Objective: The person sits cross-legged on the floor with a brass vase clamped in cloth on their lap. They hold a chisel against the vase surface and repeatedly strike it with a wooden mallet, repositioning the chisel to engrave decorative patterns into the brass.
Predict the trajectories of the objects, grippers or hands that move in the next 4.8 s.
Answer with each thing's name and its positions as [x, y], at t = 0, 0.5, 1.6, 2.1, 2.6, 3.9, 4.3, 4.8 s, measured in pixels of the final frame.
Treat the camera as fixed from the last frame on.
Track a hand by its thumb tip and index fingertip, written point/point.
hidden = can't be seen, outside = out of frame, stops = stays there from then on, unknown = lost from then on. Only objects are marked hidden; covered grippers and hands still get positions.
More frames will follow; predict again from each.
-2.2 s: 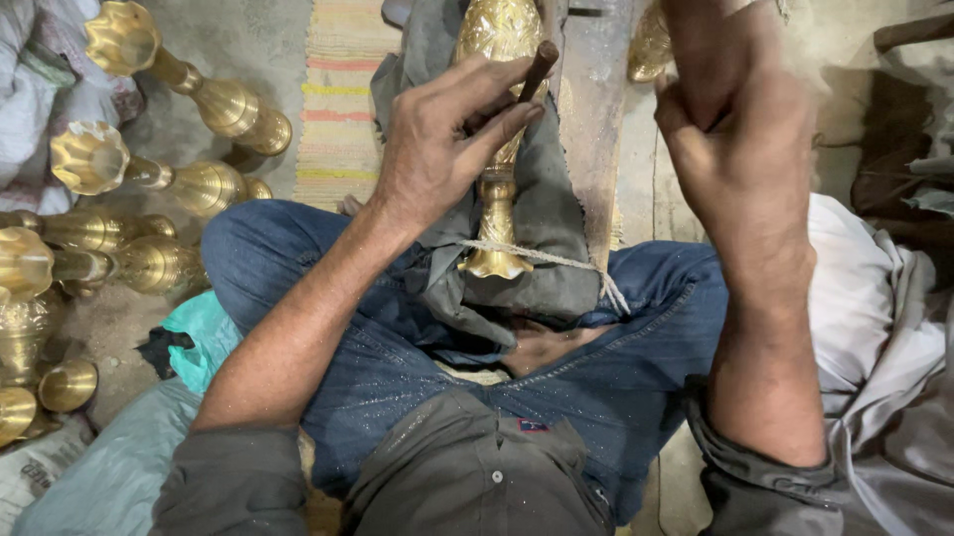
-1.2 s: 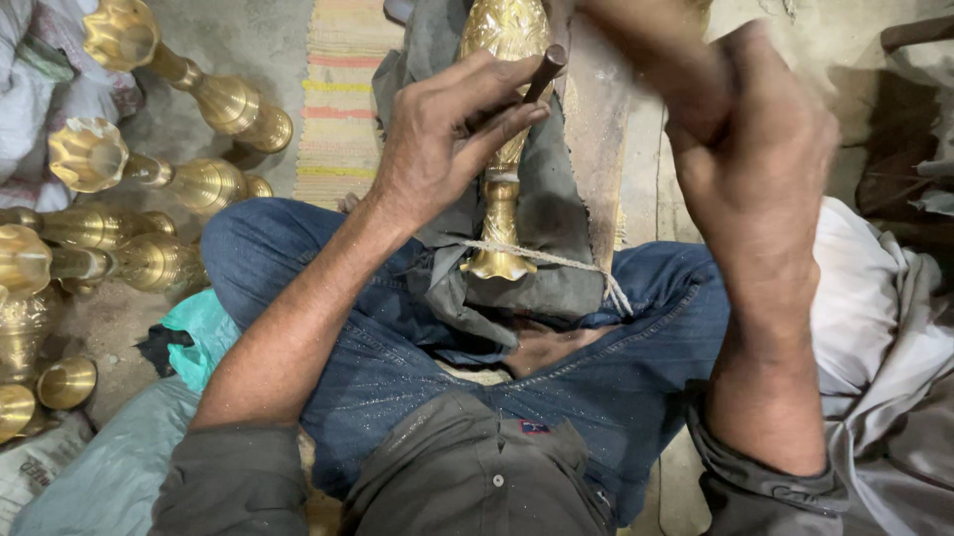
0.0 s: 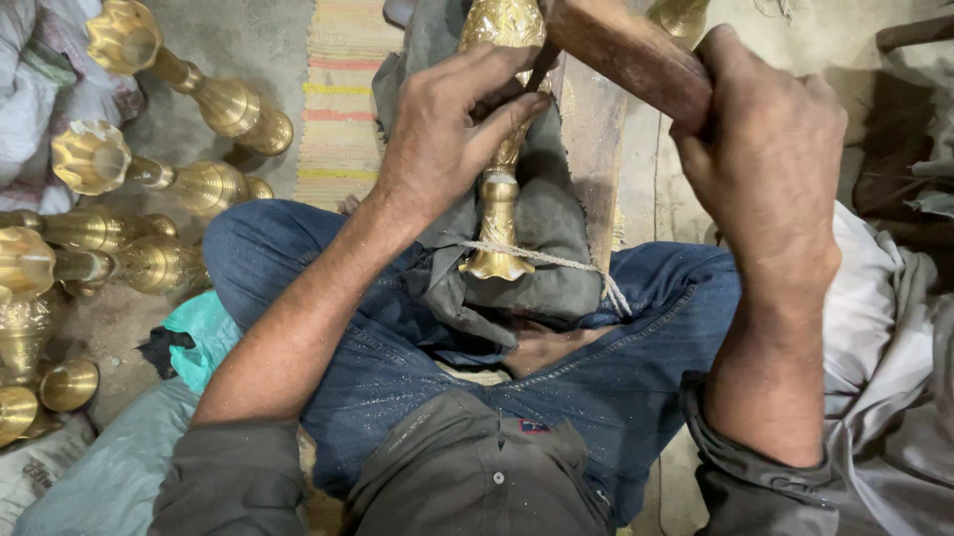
wooden mallet: [656, 71] [648, 78] [661, 71] [647, 78] [688, 77] [681, 90] [671, 90] [738, 92]
left hand: [541, 107]/[535, 52] [532, 125]/[532, 74] [532, 117]/[529, 67] [542, 121]/[550, 72] [546, 118]/[557, 66] stops
right hand: [696, 115]/[716, 86] [684, 101]/[707, 76] [680, 112]/[710, 80] [667, 121]/[686, 92] [710, 111]/[715, 94] [709, 118]/[747, 82] [706, 119]/[722, 114] [699, 122]/[742, 84]

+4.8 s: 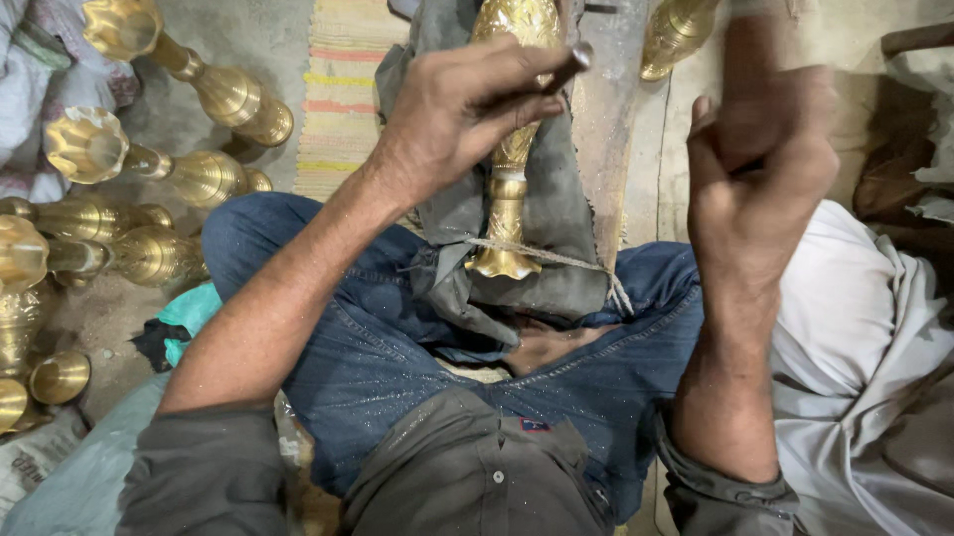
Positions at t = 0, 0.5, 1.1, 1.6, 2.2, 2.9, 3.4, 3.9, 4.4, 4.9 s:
dark metal chisel: [550, 86] [564, 92] [544, 87] [549, 94] [415, 85] [529, 71] [526, 84] [528, 67] stops
wooden mallet: [750, 92] [711, 89] [707, 75] [666, 84] [562, 3] [616, 17] [726, 23] [663, 17] [661, 43] [699, 38]
left hand: [558, 117]/[574, 66] [567, 117]/[580, 65] [541, 119]/[550, 66] [552, 123]/[565, 69] [437, 98]/[424, 62] [539, 103]/[531, 43] [530, 109]/[524, 57] [537, 101]/[524, 47] [535, 96]/[522, 43] [533, 100]/[518, 50]
right hand: [708, 122]/[754, 84] [729, 125]/[746, 111] [717, 127]/[747, 113] [705, 107]/[737, 109] [524, 98]/outside [572, 75]/outside [696, 57]/outside [710, 69]/[730, 32] [721, 61]/[722, 45] [710, 69]/[716, 36]

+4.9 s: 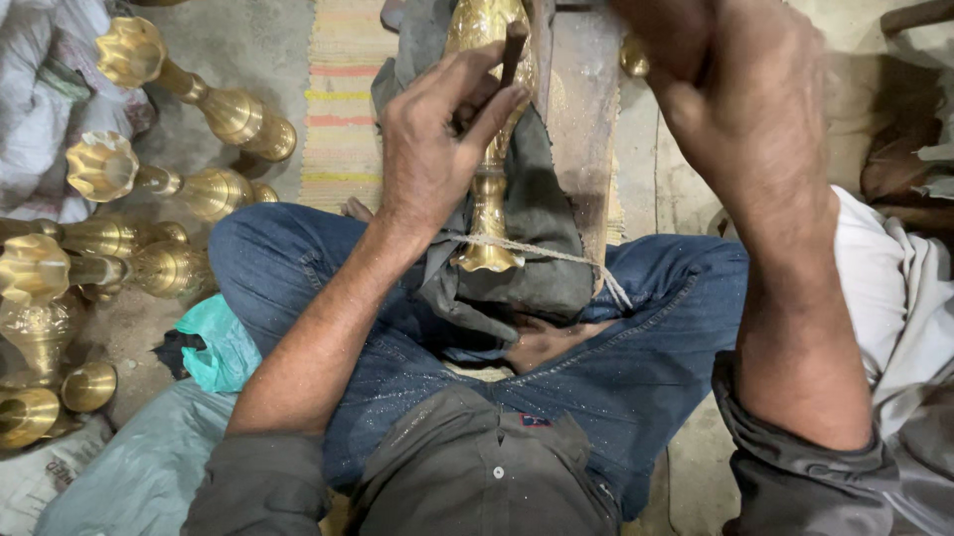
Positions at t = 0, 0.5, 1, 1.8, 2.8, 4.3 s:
dark metal chisel: [507, 71] [506, 74] [504, 83] [500, 90] [499, 101] [495, 142]
wooden mallet: [674, 30] [653, 30] [636, 48] [627, 55] [624, 57] [639, 114]
left hand: [517, 101]/[499, 54] [517, 102]/[501, 56] [515, 104]/[500, 60] [514, 107]/[497, 66] [512, 125]/[495, 95] [518, 148]/[505, 108]
right hand: [688, 59]/[690, 26] [695, 68]/[685, 31] [700, 69]/[704, 50] [697, 84]/[701, 53] [686, 89]/[685, 47] [703, 145]/[704, 106]

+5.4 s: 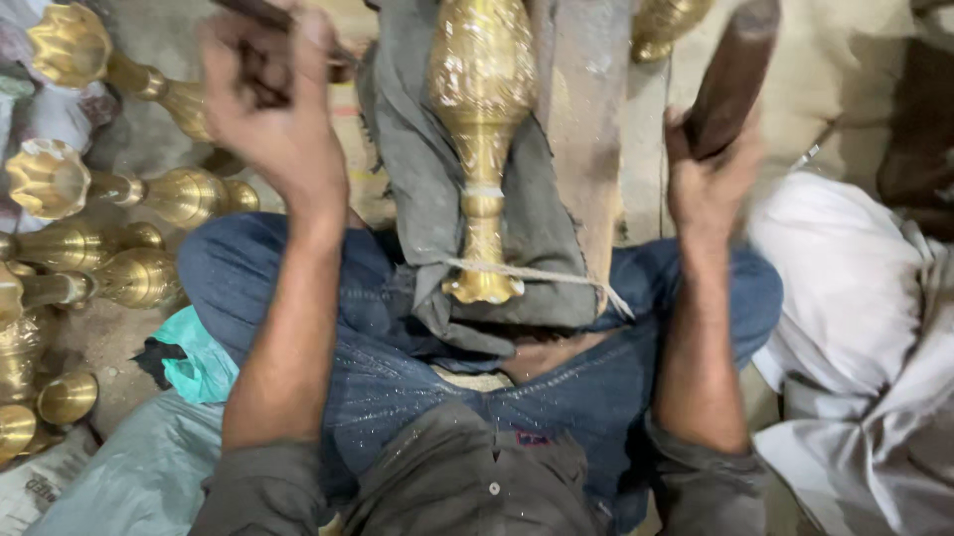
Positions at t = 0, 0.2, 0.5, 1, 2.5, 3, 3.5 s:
dark metal chisel: [283, 25] [300, 52] [365, 62] [384, 75] [554, 70] stops
wooden mallet: [727, 86] [654, 111] [657, 108] hidden [719, 37] [700, 32] [713, 43]
left hand: [310, 25]/[285, 43] [301, 7]/[294, 22] [390, 50]/[378, 47] [412, 75]/[397, 64] [560, 105]/[561, 44] [561, 102]/[556, 42] [567, 97]/[561, 37]
right hand: [667, 88]/[727, 59] [602, 115]/[629, 75] [591, 126]/[603, 111] [629, 126]/[601, 124] [740, 84]/[774, 41] [777, 91]/[793, 58] [766, 72]/[790, 67]

